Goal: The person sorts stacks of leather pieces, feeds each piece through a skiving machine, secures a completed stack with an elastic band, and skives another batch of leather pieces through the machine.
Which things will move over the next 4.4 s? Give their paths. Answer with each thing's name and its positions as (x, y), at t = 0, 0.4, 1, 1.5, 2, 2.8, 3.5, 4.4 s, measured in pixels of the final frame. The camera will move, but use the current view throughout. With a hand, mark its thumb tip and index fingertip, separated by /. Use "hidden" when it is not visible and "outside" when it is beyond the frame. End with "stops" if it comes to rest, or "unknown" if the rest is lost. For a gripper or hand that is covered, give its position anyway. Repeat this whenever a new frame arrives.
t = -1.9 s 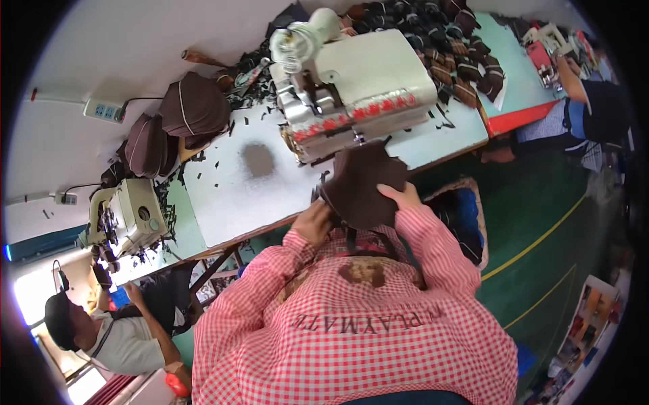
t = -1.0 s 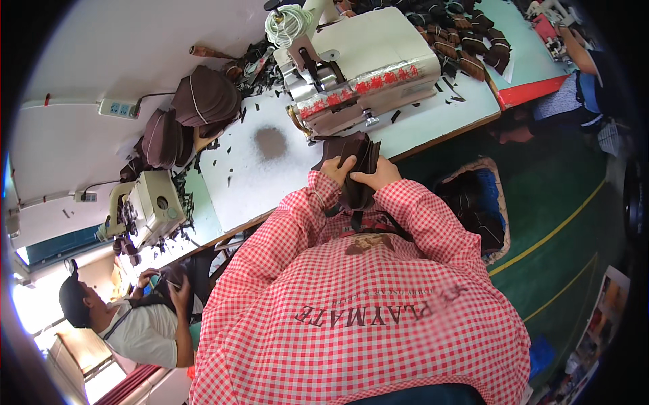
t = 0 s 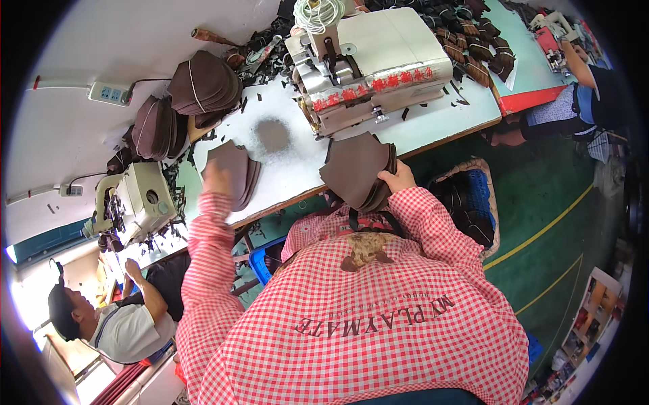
stack of brown leather pieces: (359, 171) (347, 170) (353, 175) (353, 172) (346, 167) (293, 137) (277, 150) (264, 172)
small stack of brown leather pieces: (233, 174) (223, 177) (223, 177) (223, 177) (223, 177) (220, 181) (223, 176) hidden
left hand: (225, 169)/(219, 161) (358, 187)/(350, 169) (337, 174)/(335, 171) (319, 168)/(315, 161) (343, 159)/(348, 167) (211, 189)/(207, 186) (226, 182)/(212, 186) (216, 161)/(218, 162)
right hand: (381, 173)/(383, 165) (365, 176)/(365, 165) (373, 171)/(368, 165) (369, 173)/(370, 161) (352, 182)/(365, 158) (320, 143)/(317, 131) (293, 153)/(308, 142) (286, 164)/(299, 147)

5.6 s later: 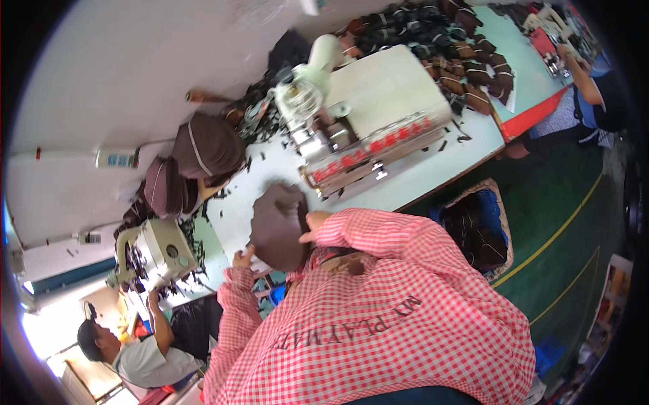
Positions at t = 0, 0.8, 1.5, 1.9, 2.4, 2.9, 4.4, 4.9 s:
stack of brown leather pieces: (280, 227) (278, 186) stops
brown leather piece: hidden (291, 199) (312, 216) (323, 199) (371, 155) (397, 89) (397, 89) hidden
brown leather piece: hidden hidden hidden hidden (298, 206) (292, 196) (422, 76) (410, 93)
left hand: (256, 245)/(242, 247) (280, 192)/(273, 179) (318, 210)/(326, 204) (316, 157)/(315, 159) (320, 142)/(316, 138) (274, 189)/(274, 177) (272, 193)/(268, 180) (277, 189)/(276, 180)
right hand: (302, 242)/(314, 225) (405, 193)/(402, 185) (378, 229)/(367, 218) (352, 197)/(344, 181) (402, 154)/(409, 111) (377, 164)/(375, 147) (459, 82)/(452, 67) (368, 187)/(365, 175)

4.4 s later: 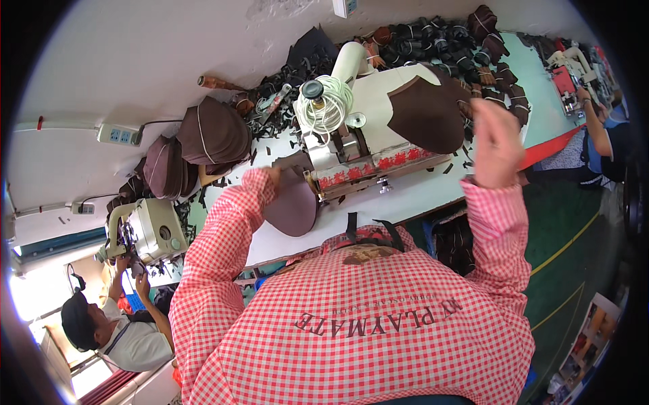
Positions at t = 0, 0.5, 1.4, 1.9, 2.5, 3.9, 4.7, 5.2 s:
brown leather piece: (446, 104) (429, 115) (429, 115) hidden hidden hidden hidden hidden
brown leather piece: (293, 196) (295, 196) (368, 182) (431, 118) (431, 118) hidden hidden hidden
brown leather piece: hidden hidden (304, 208) (296, 195) (328, 200) (430, 115) (430, 115) hidden
brown leather piece: hidden hidden hidden hidden hidden (303, 226) (398, 156) (430, 119)
left hand: (275, 188)/(273, 174) (280, 184)/(281, 176) (340, 149)/(337, 142) (279, 186)/(276, 176) (324, 166)/(322, 167) (312, 215)/(319, 212) (315, 141)/(313, 144) (281, 186)/(278, 174)
right hand: (480, 117)/(477, 102) (373, 200)/(371, 187) (400, 181)/(407, 145) (409, 155)/(408, 144) (358, 206)/(350, 190) (374, 221)/(366, 211) (434, 152)/(432, 134) (390, 174)/(390, 164)

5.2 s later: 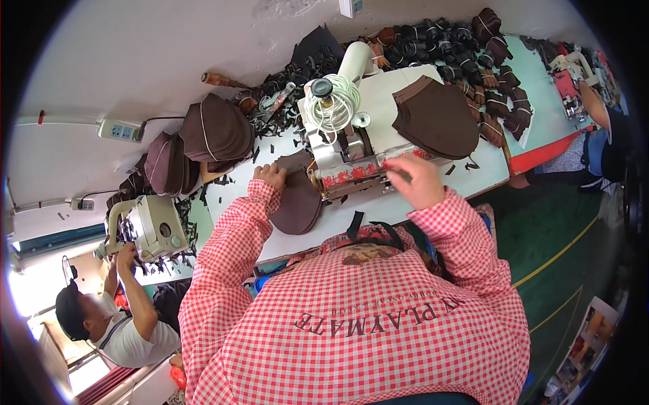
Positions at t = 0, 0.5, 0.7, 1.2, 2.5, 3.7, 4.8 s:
brown leather piece: (297, 193) (332, 201) (324, 198) (470, 103) (441, 121) hidden hidden
brown leather piece: hidden hidden hidden (296, 194) (364, 188) (439, 120) hidden
brown leather piece: hidden hidden hidden hidden (309, 208) (334, 200) (443, 121)
left hand: (283, 185)/(280, 173) (326, 168)/(325, 169) (321, 159)/(320, 159) (288, 171)/(282, 161) (343, 153)/(344, 149) (328, 171)/(326, 172) (286, 195)/(284, 178)
right hand: (393, 174)/(393, 164) (362, 198)/(356, 185) (356, 196)/(350, 180) (506, 120)/(507, 108) (394, 181)/(395, 154) (365, 199)/(358, 185) (397, 173)/(397, 163)

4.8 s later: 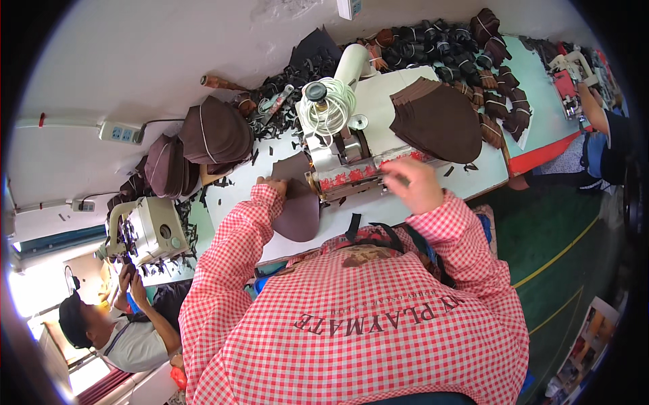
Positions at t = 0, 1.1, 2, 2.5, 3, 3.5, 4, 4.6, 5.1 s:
brown leather piece: (296, 198) (374, 183) (436, 120) stops
brown leather piece: hidden (291, 203) (291, 203) (291, 203) (291, 203) (291, 203) (298, 207) (299, 219) (328, 205)
left hand: (285, 197)/(282, 181) (336, 155)/(339, 151) (310, 167)/(313, 166) (322, 160)/(335, 168) (331, 171)/(331, 167) (309, 174)/(298, 164) (288, 198)/(288, 176) (286, 211)/(284, 198) (321, 169)/(320, 169)
right hand: (394, 175)/(393, 165) (405, 184)/(417, 143) (361, 162)/(364, 160) (363, 164)/(368, 162) (359, 173)/(365, 163) (437, 174)/(442, 163) (377, 191)/(381, 196) (374, 196)/(384, 189) (361, 213)/(355, 189)

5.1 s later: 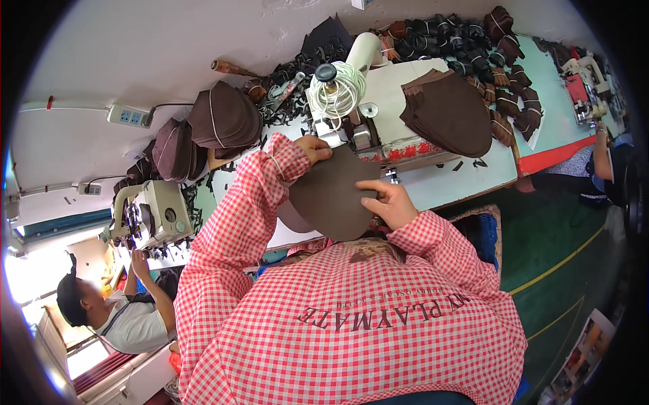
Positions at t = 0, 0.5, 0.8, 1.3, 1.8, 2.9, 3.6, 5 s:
brown leather piece: (336, 192) (355, 186) (480, 97) (454, 108) (454, 108) (454, 108) hidden hidden
brown leather piece: hidden (304, 198) (304, 198) (307, 191) (311, 215) (423, 142) (454, 120) hidden
brown leather piece: hidden hidden hidden hidden hidden (307, 198) (318, 218) (456, 120)
brown leather piece: hidden hidden hidden hidden hidden hidden (305, 167) (306, 201)
left hand: (331, 157)/(330, 157) (339, 147)/(337, 145) (298, 155)/(289, 147) (293, 185)/(290, 166) (305, 191)/(302, 185) (327, 130)/(327, 131) (325, 204)/(325, 201) (298, 187)/(298, 166)
right hand: (368, 202)/(363, 178) (375, 194)/(376, 166) (520, 131)/(521, 111) (392, 187)/(401, 186) (384, 191)/(395, 184) (461, 141)/(461, 123) (382, 220)/(373, 207) (407, 169)/(408, 156)

